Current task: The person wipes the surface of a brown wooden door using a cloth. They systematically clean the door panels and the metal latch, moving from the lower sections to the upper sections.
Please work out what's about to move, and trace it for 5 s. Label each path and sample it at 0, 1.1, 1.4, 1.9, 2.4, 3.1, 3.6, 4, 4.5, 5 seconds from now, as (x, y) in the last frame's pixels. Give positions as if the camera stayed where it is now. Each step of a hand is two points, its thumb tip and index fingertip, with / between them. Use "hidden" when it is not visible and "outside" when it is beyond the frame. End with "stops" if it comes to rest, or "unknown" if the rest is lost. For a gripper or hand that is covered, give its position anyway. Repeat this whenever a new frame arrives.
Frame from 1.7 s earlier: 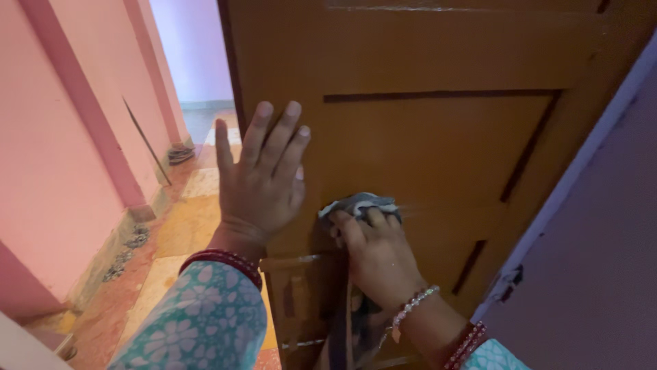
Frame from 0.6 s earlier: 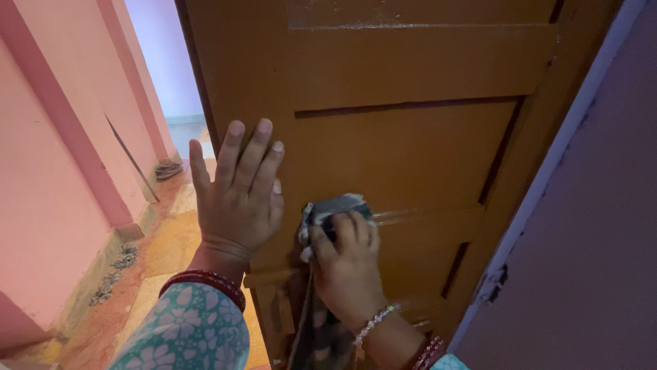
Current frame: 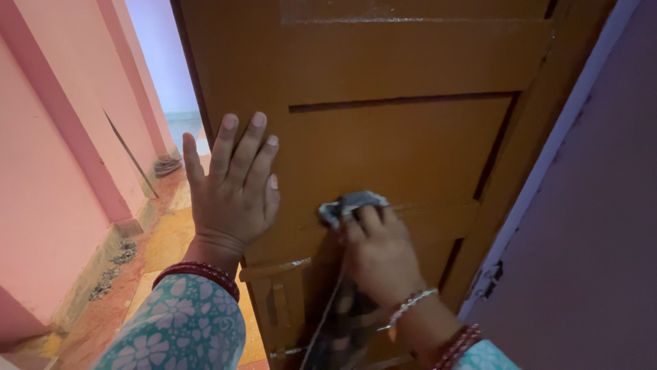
grey striped cloth: (347, 242) (473, 197) (472, 207) (455, 256) (452, 275) (458, 270) (434, 256) (462, 206) (482, 200) (474, 215)
left hand: (270, 176)/(272, 141) (264, 178)/(265, 147) (264, 178)/(262, 144) (267, 176)/(263, 142) (295, 149)/(278, 122) (313, 129)/(298, 77) (309, 127)/(297, 79) (304, 124)/(295, 82) stops
right hand: (354, 242)/(347, 211) (478, 180)/(477, 148) (475, 193)/(488, 153) (464, 217)/(472, 194) (463, 216)/(470, 208) (467, 205)/(470, 204) (447, 230)/(455, 210) (475, 161)/(499, 125) (484, 137)/(509, 103) (482, 170)/(494, 145)

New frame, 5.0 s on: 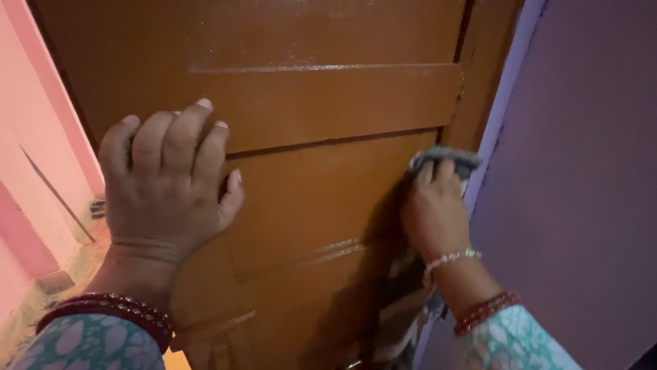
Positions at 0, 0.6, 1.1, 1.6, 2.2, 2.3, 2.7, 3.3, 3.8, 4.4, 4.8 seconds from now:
grey striped cloth: (419, 242) (416, 225) (392, 228) (321, 197) (240, 250) (239, 251) (255, 282) (277, 337) (380, 311) (344, 319) (154, 268)
left hand: (229, 171)/(215, 130) (230, 169)/(217, 130) (244, 173)/(219, 129) (235, 177)/(208, 129) (224, 186)/(200, 135) (224, 186)/(200, 135) (216, 158)/(220, 128) (213, 157)/(221, 131) (192, 139)/(146, 68) (173, 156)/(150, 74) (119, 138)/(43, 27)
right hand: (421, 197)/(429, 172) (430, 186)/(441, 173) (419, 148)/(423, 151) (317, 173)/(335, 149) (217, 209)/(220, 166) (224, 215)/(221, 173) (243, 261)/(232, 226) (259, 303)/(247, 280) (391, 262)/(374, 230) (334, 264)/(323, 252) (176, 130)/(158, 76)

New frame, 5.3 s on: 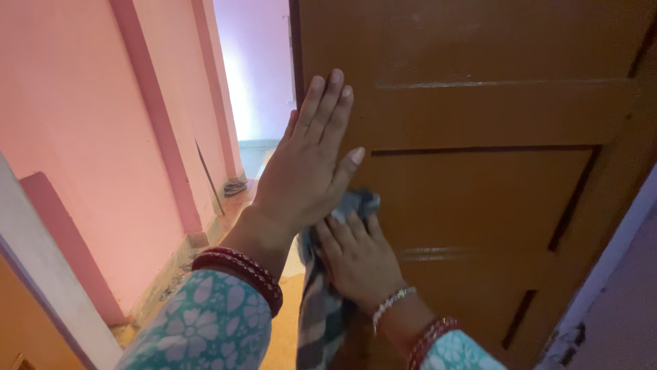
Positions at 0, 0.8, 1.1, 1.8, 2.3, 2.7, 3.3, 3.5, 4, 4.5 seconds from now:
grey striped cloth: (328, 272) (401, 196) (512, 194) (537, 242) (504, 306) (476, 307) (490, 242) (496, 226) (472, 258) (500, 262)
left hand: (358, 151)/(344, 90) (381, 175)/(342, 95) (379, 175)/(339, 97) (372, 174)/(333, 96) (376, 176)/(334, 95) (382, 193)/(334, 94) (456, 289)/(422, 191) (472, 284)/(448, 250) (456, 199)/(468, 195) (423, 229)/(428, 202)
right hand: (322, 257)/(321, 220) (438, 145)/(448, 89) (558, 137)/(588, 82) (575, 209)/(626, 180) (551, 273)/(565, 278) (531, 283)/(508, 286) (598, 205)/(557, 193) (637, 187)/(598, 173) (504, 318)/(536, 276) (562, 259)/(567, 247)

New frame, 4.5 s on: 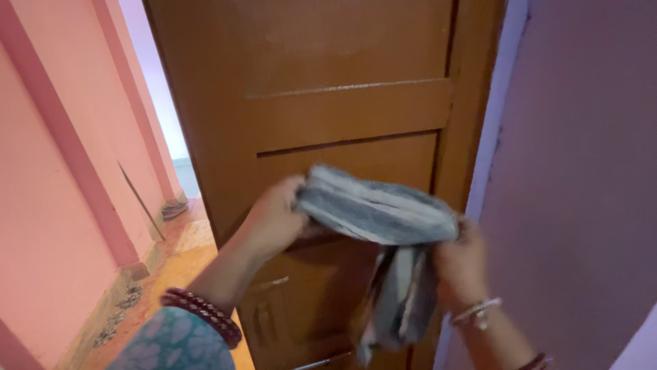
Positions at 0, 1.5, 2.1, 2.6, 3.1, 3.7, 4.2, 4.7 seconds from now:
grey striped cloth: (385, 231) (292, 265) (481, 189) (428, 116) (251, 138) (392, 95) (451, 81) (453, 100)
left hand: (317, 212)/(323, 190) (277, 207)/(265, 161) (276, 206)/(244, 165) (270, 205)/(233, 166) (271, 219)/(214, 166) (267, 204)/(215, 166) (266, 196)/(218, 159) (272, 120)/(209, 67)
right hand: (430, 222)/(436, 212) (294, 300)/(276, 293) (455, 189)/(489, 182) (398, 120)/(449, 102) (221, 172)/(216, 125) (381, 112)/(396, 69) (450, 105)/(458, 61) (451, 110)/(458, 65)

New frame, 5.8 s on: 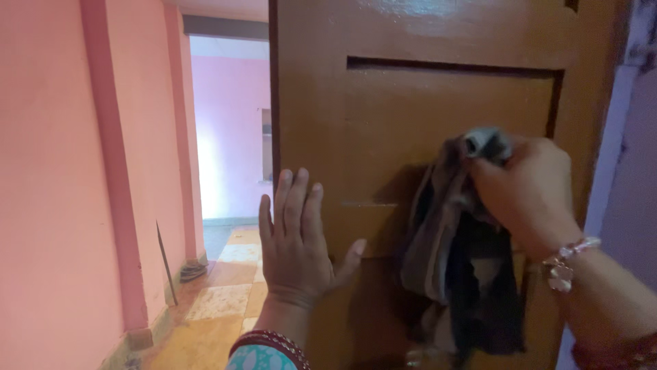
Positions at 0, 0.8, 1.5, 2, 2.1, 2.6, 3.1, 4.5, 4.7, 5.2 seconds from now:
grey striped cloth: (467, 236) (369, 233) (374, 248) (411, 264) (408, 262) (370, 247) (445, 248) (374, 233) (367, 233) (329, 119)
left hand: (359, 234)/(314, 186) (367, 249)/(313, 184) (352, 239)/(315, 182) (367, 246)/(313, 183) (372, 252)/(310, 182) (372, 256)/(325, 182) (364, 246)/(322, 183) (362, 276)/(288, 181) (366, 280)/(296, 184) (369, 262)/(301, 182)
right hand: (473, 159)/(482, 166) (367, 167)/(376, 153) (372, 221)/(352, 186) (430, 221)/(424, 187) (411, 214)/(409, 185) (363, 223)/(359, 206) (460, 215)/(457, 199) (347, 235)/(352, 199) (341, 234)/(336, 199) (285, 98)/(279, 58)

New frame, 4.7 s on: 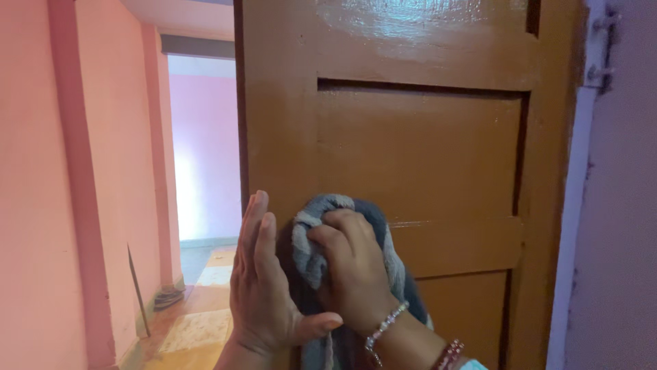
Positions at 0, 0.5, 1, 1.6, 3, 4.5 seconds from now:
grey striped cloth: (344, 262) (301, 142) (401, 147) (533, 187) (362, 185) (362, 257)
left hand: (343, 316)/(264, 214) (347, 293)/(271, 210) (350, 282)/(287, 205) (353, 276)/(292, 200) (358, 295)/(291, 207) (350, 297)/(290, 214)
right hand: (317, 263)/(309, 226) (254, 121)/(244, 81) (410, 65)/(415, 21) (542, 119)/(562, 86) (336, 128)/(374, 85) (338, 247)/(319, 222)

